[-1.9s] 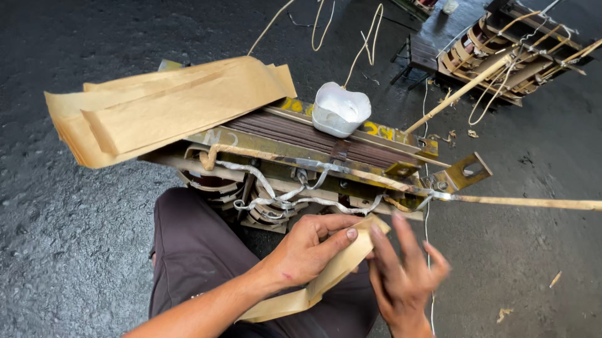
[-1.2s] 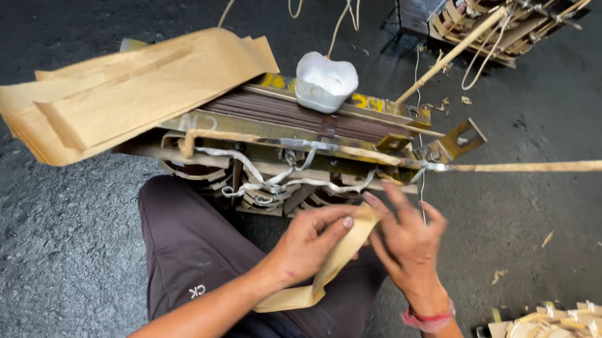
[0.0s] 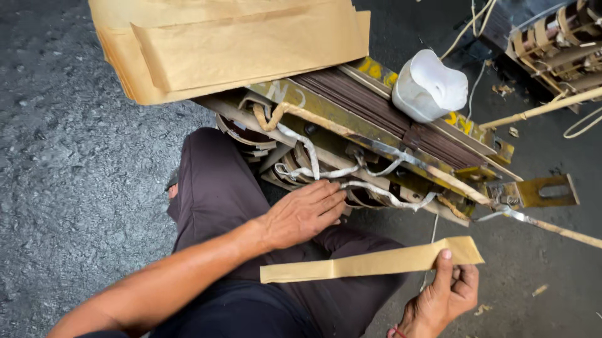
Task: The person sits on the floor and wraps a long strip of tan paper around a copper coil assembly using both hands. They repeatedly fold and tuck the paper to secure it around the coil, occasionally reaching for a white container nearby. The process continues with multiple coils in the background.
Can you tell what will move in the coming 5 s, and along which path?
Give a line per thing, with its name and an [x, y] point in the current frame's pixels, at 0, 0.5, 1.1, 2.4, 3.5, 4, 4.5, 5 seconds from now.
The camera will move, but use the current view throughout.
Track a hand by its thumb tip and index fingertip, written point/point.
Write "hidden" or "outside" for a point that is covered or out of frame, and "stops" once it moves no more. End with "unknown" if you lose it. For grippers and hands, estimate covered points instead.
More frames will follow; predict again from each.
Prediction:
long tan paper strip: [372, 264] [368, 261] [378, 252] [315, 245] [298, 234] [309, 230] [345, 232] [328, 206]
left hand: [330, 217]/[344, 202] [347, 238]/[362, 208] [341, 186]/[351, 171] [353, 172]/[367, 164] [344, 170]/[365, 161] [339, 176]/[367, 170] [357, 173]/[376, 163] [361, 183]/[374, 169]
right hand: [447, 251]/[452, 248] [436, 247]/[441, 242] [394, 176]/[401, 169] [349, 176]/[356, 175] [341, 177]/[348, 178] [342, 187]/[345, 180] [369, 175]/[400, 188] [372, 177]/[398, 187]

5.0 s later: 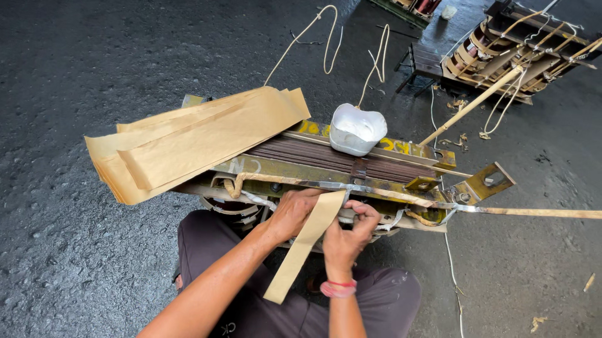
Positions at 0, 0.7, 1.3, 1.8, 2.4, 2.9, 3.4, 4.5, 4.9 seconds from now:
long tan paper strip: [303, 244] [304, 265] [310, 191] [321, 195] [391, 272] [380, 282] [342, 230] [316, 261] [279, 211]
left hand: [325, 216]/[332, 201] [322, 220]/[331, 204] [309, 207]/[326, 198] [307, 206]/[329, 196] [307, 206]/[328, 195] [313, 208]/[329, 188] [313, 212]/[329, 199] [324, 209]/[320, 199] [325, 210]/[343, 193]
right hand: [332, 208]/[356, 210] [341, 210]/[356, 208] [350, 229]/[373, 223] [364, 223]/[401, 217] [436, 270]/[486, 303] [334, 217]/[350, 207] [335, 228]/[344, 226] [337, 203]/[357, 202] [338, 219]/[346, 211]

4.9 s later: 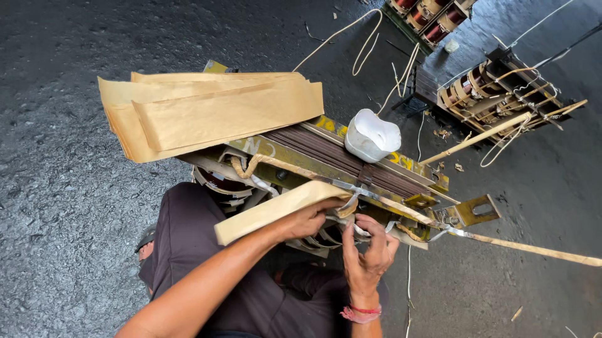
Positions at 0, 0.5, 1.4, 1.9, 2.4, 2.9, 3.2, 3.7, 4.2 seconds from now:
long tan paper strip: [282, 204] [291, 199] [311, 190] [317, 191] [366, 213] [363, 255] [349, 237] [289, 253] [292, 257]
left hand: [327, 212]/[349, 200] [341, 215]/[354, 208] [316, 221]/[317, 215] [328, 231]/[322, 200] [318, 196]/[327, 185] [315, 215]/[335, 201] [316, 210]/[332, 197] [324, 217]/[331, 207] [328, 215]/[331, 201]
right hand: [348, 224]/[359, 219] [342, 231]/[345, 214] [341, 231]/[357, 213] [345, 235]/[357, 218] [331, 251]/[352, 237] [341, 253]/[373, 235] [342, 236]/[348, 233] [324, 238]/[316, 234] [340, 208]/[357, 212]

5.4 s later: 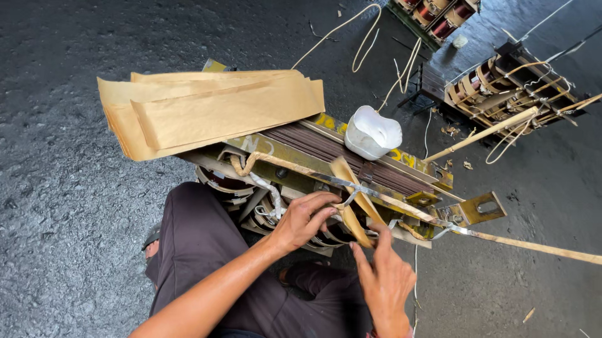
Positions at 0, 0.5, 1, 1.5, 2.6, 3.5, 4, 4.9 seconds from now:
long tan paper strip: [362, 225] [377, 260] [379, 258] [380, 260] [401, 275] [281, 258] [298, 205] [376, 235]
left hand: [333, 210]/[337, 200] [334, 211]/[341, 209] [336, 208]/[342, 205] [335, 209]/[343, 206] [333, 212]/[341, 208] [333, 204]/[338, 201] [345, 223]/[350, 213] [338, 205]/[344, 206]
right hand: [359, 247]/[380, 231] [375, 169]/[392, 155] [365, 156]/[378, 148] [364, 161]/[378, 147] [349, 207]/[355, 203] [345, 206]/[364, 210] [343, 227]/[353, 210] [352, 251]/[380, 216]

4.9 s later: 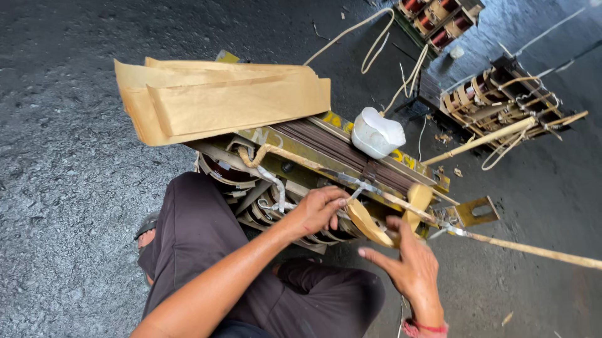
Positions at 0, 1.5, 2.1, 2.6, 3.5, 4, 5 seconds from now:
long tan paper strip: [381, 233] [357, 209] [380, 223] [302, 158] [356, 202] [354, 200] [396, 213]
left hand: [344, 201]/[350, 203] [349, 215]/[359, 210] [352, 214]/[352, 194] [341, 201]/[339, 198] [355, 213]/[368, 206] [350, 212]/[358, 208] [354, 211]/[353, 193]
right hand: [357, 246]/[386, 214] [353, 217]/[370, 204] [374, 218]/[376, 225] [356, 192]/[369, 209] [362, 213]/[374, 205] [352, 214]/[365, 208] [365, 215]/[378, 210]

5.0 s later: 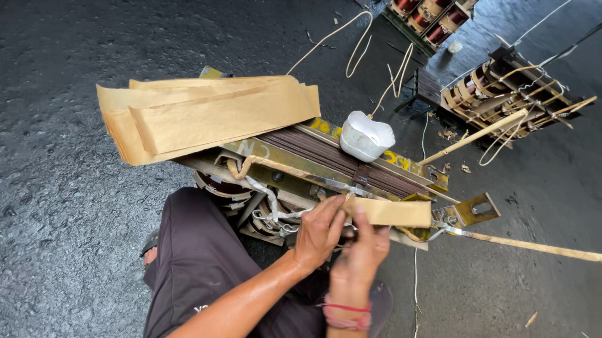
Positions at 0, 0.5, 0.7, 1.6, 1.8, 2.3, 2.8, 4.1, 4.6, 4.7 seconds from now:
long tan paper strip: [388, 212] [297, 187] [298, 192] [356, 208] [358, 211] [388, 200] [381, 214] [388, 229] [414, 240] [414, 225]
left hand: [345, 213]/[342, 195] [329, 206]/[331, 203] [329, 222]/[334, 204] [340, 213]/[349, 202] [350, 204]/[346, 200] [347, 194]/[345, 194] [346, 195]/[346, 193] [349, 199]/[353, 205] stops
right hand: [358, 217]/[371, 210] [347, 195]/[363, 208] [348, 199]/[365, 211] [366, 217]/[373, 222] [355, 223]/[374, 213] [410, 214]/[421, 186] [365, 155]/[374, 146] [342, 241]/[360, 227] [353, 215]/[360, 216] [349, 215]/[359, 218]

